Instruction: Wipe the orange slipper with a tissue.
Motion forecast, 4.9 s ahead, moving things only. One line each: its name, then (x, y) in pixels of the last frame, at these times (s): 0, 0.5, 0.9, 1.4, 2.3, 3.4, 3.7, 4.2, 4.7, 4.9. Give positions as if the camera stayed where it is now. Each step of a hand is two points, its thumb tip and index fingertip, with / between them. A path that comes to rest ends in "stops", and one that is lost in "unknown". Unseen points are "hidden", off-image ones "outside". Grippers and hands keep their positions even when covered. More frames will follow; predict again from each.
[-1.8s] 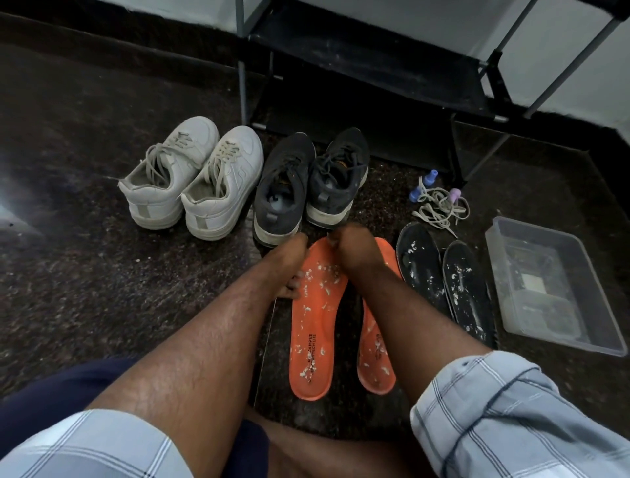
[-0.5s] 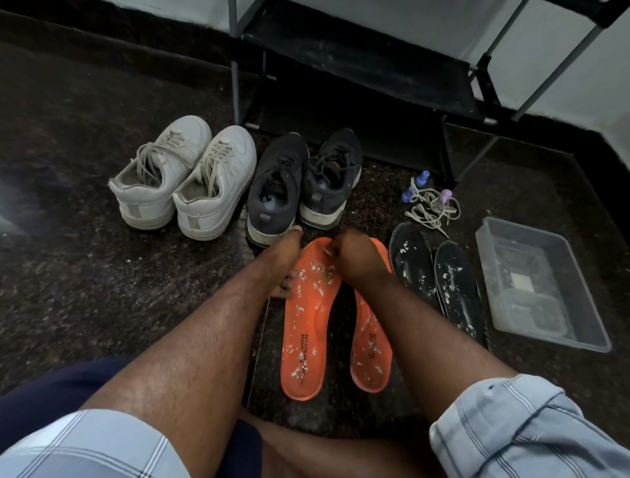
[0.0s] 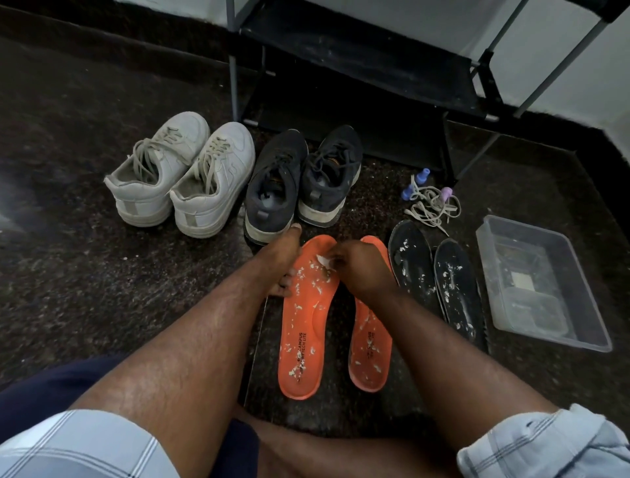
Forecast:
small white tissue: (324, 261) (324, 257) (328, 252) (312, 265) (302, 262) hidden hidden (319, 258) (328, 252) (321, 261)
right hand: (331, 263)/(326, 259) (331, 260)/(327, 253) (332, 252)/(330, 247) (324, 265)/(314, 259) (314, 262)/(306, 257) (321, 264)/(319, 267) (317, 261)/(310, 260) (326, 260)/(326, 261) (327, 253)/(332, 255) (320, 257)/(321, 257)

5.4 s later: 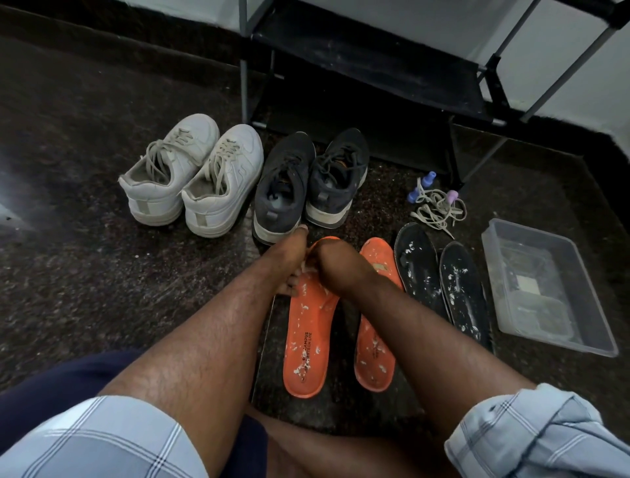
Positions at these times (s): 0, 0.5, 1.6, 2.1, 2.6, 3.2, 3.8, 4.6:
small white tissue: hidden hidden (319, 262) (327, 266) (328, 283) (331, 290) (333, 284) (356, 260)
left hand: (305, 225)/(319, 258) (304, 226)/(314, 256) (310, 255)/(306, 252) (318, 268)/(324, 263) (311, 256)/(324, 256) (306, 267)/(319, 261) stops
right hand: (315, 261)/(314, 260) (314, 279)/(312, 280) (363, 268)/(347, 264) (355, 302)/(342, 292) (346, 295)/(328, 274) (344, 286)/(333, 283) (341, 284)/(332, 275) (363, 260)/(355, 253)

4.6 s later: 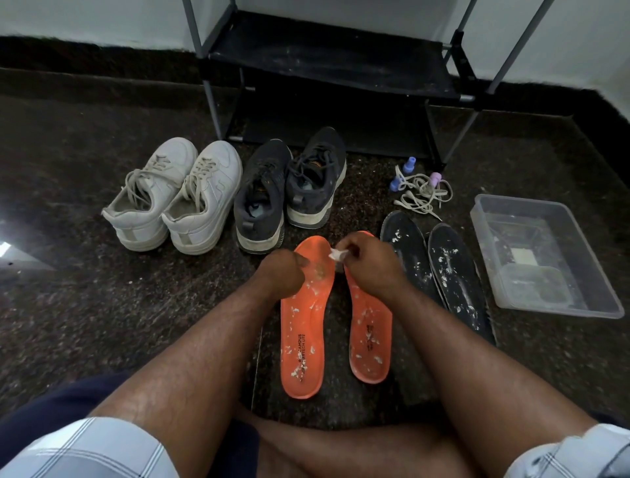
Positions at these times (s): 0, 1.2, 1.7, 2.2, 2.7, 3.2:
small white tissue: (338, 256) (311, 269) (300, 284) (294, 279) (299, 289) (303, 289)
left hand: (292, 271)/(307, 259) (309, 270)/(314, 264) (298, 285)/(297, 274) (292, 284)/(289, 273) (296, 294)/(296, 282) (301, 295)/(303, 283)
right hand: (345, 256)/(337, 250) (320, 268)/(315, 263) (327, 290)/(318, 286) (326, 292)/(319, 288) (326, 292)/(317, 286) (325, 293)/(314, 284)

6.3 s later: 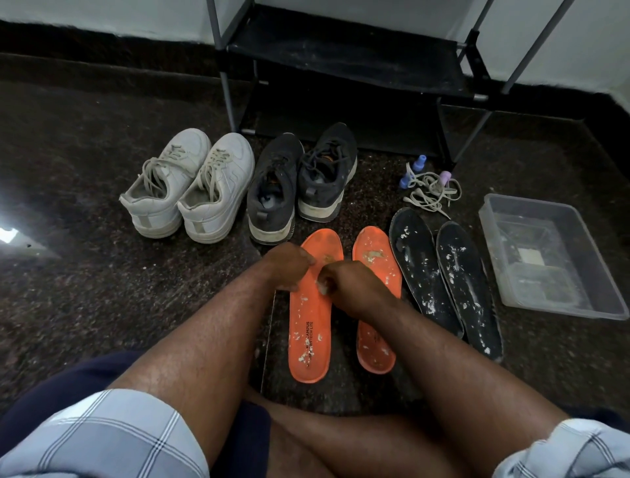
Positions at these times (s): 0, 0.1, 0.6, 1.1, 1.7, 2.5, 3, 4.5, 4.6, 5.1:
small white tissue: (322, 288) (324, 285) (313, 290) (301, 291) (297, 303) (292, 322) (316, 287) hidden (324, 272) (323, 274)
left hand: (311, 264)/(312, 269) (313, 259)/(313, 268) (303, 221)/(315, 263) (306, 222)/(318, 263) (307, 223)/(318, 264) (306, 222)/(316, 263) (304, 222)/(316, 262) (305, 222)/(318, 264) (304, 222)/(316, 262) (298, 210)/(309, 246)
right hand: (333, 289)/(322, 291) (331, 283)/(326, 284) (323, 289)/(313, 290) (307, 290)/(300, 286) (307, 303)/(313, 304) (304, 322)/(293, 324) (322, 285)/(321, 285) (312, 281)/(310, 282) (327, 270)/(330, 274) (331, 273)/(320, 265)

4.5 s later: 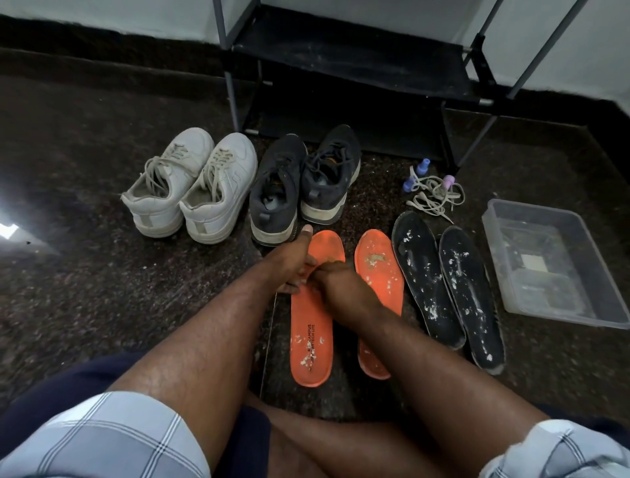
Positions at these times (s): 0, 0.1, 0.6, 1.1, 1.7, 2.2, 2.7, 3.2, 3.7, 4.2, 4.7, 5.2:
orange insole: (313, 309) (313, 308) (308, 299) (309, 299) (310, 299) (309, 301) (309, 299) (308, 299) (310, 299) (309, 299) (315, 297) (316, 296)
small white tissue: hidden (326, 275) (325, 277) (317, 267) (325, 263) (322, 266) (318, 268) (313, 287) (318, 276) (315, 286) (335, 261) (345, 291)
left hand: (308, 224)/(319, 266) (306, 224)/(318, 264) (301, 211)/(312, 248) (308, 225)/(312, 259) (308, 225)/(313, 258) (306, 225)/(314, 258) (305, 224)/(313, 257) (306, 224)/(313, 258) (302, 224)/(312, 258) (292, 219)/(310, 260) (289, 214)/(316, 261) (293, 215)/(321, 266)
right hand: (314, 284)/(311, 284) (329, 273)/(332, 277) (333, 276)/(322, 268) (335, 284)/(327, 283) (335, 269)/(330, 268) (314, 288)/(305, 286) (330, 277)/(329, 283) (320, 287)/(315, 289) (325, 279)/(322, 280) (323, 289)/(316, 289) (344, 264)/(335, 256) (354, 289)/(343, 283)

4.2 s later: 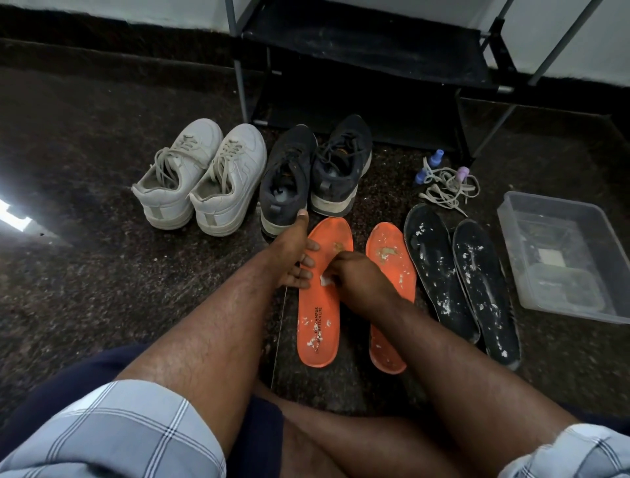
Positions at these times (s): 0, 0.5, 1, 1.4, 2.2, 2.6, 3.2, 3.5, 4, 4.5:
small white tissue: (326, 280) (347, 254) (357, 284) (325, 309) (330, 304) (331, 297) (330, 300) (330, 307) (326, 313) (330, 318)
left hand: (303, 211)/(321, 253) (300, 206)/(327, 254) (304, 207)/(332, 259) stops
right hand: (334, 283)/(327, 282) (356, 257)/(347, 249) (366, 282)/(355, 276) (333, 315)/(325, 311) (332, 302)/(336, 303) (333, 299)/(337, 302) (330, 304)/(336, 307) (330, 306)/(335, 309) (331, 312)/(328, 311) (339, 316)/(337, 318)

